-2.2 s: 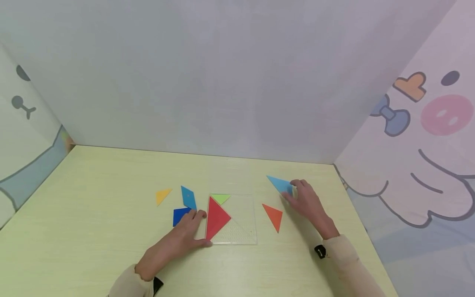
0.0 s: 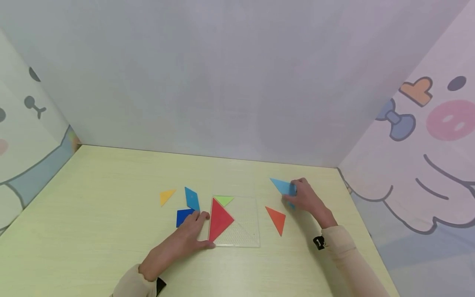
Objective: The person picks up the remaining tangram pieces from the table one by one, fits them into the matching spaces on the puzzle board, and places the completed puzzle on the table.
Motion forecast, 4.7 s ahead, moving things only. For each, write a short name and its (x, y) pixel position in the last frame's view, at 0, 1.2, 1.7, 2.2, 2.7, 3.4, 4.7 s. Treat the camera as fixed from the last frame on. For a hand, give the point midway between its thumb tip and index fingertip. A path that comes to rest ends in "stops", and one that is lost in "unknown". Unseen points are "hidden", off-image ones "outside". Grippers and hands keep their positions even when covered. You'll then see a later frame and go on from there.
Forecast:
large light blue triangle: (286, 189) (285, 192) (282, 194) (279, 197) (273, 202) (266, 207) (250, 224)
right hand: (291, 191) (289, 196) (285, 199) (282, 202) (277, 206) (269, 211) (254, 228)

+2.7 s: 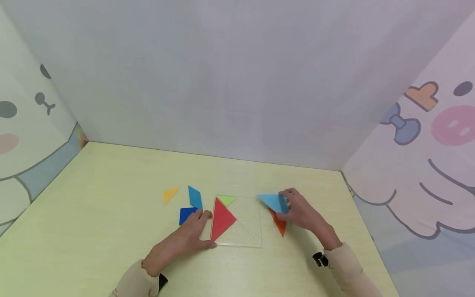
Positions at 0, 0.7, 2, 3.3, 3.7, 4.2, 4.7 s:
large light blue triangle: (275, 202) (268, 208) (252, 223) (241, 233) (238, 234) stops
right hand: (279, 206) (272, 212) (256, 228) (244, 236) (241, 237) (237, 237) (235, 235)

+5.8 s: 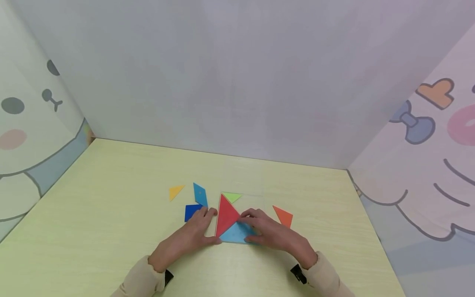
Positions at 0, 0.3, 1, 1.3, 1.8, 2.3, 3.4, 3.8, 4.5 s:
left hand: (219, 232) (219, 232) (219, 231) (215, 225) (207, 209) (199, 200) (197, 191) stops
right hand: (241, 235) (242, 237) (245, 239) (247, 242) stops

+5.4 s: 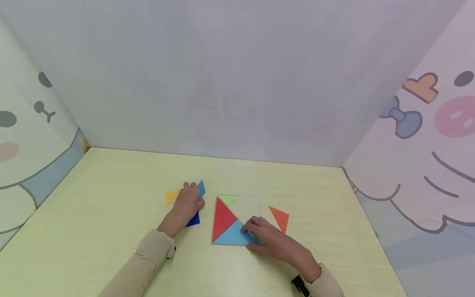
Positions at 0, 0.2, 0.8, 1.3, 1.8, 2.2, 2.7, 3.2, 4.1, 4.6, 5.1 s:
blue parallelogram: (201, 191) (200, 191) (201, 192) (208, 195) (213, 197) (218, 199) (226, 206) (231, 211) (238, 218) (240, 220) (241, 216)
left hand: (196, 197) (196, 199) (199, 202) (205, 205) (211, 208) (217, 209) (225, 215) (230, 219) (237, 226) stops
right hand: (244, 244) (244, 244) (244, 244) (244, 244) (243, 244) (244, 243) (244, 241) (244, 231) (241, 221) (242, 222) (240, 214)

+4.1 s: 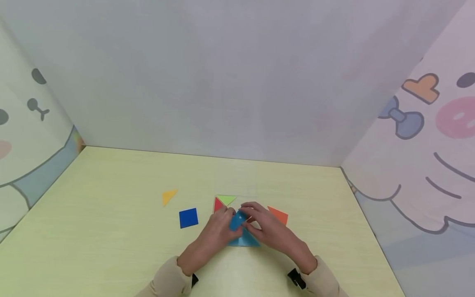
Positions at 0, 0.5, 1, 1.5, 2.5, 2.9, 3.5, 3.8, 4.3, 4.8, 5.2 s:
blue parallelogram: (238, 219) (241, 221) (242, 217) (245, 216) (248, 217) (251, 217) stops
left hand: (238, 227) (241, 225) (241, 226) (244, 227) (248, 223) (246, 231) (242, 241) stops
right hand: (241, 222) (243, 223) (241, 214) (242, 211) (244, 213) (248, 209) (250, 209) (251, 210) (250, 212) (249, 216) (250, 218)

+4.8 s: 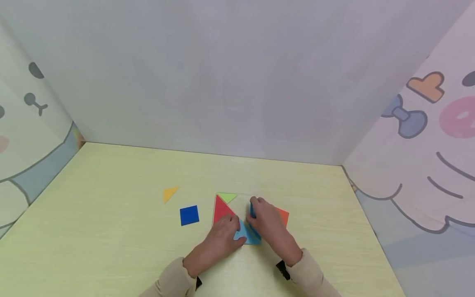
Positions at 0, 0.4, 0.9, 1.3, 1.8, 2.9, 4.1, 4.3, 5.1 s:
left hand: (242, 240) (242, 239) (243, 240) (242, 239) (242, 239) (243, 239) (241, 238) (236, 234) (219, 219)
right hand: (250, 214) (251, 216) (251, 219) (250, 218) (252, 220) (251, 217) (255, 225) (255, 228) (258, 234)

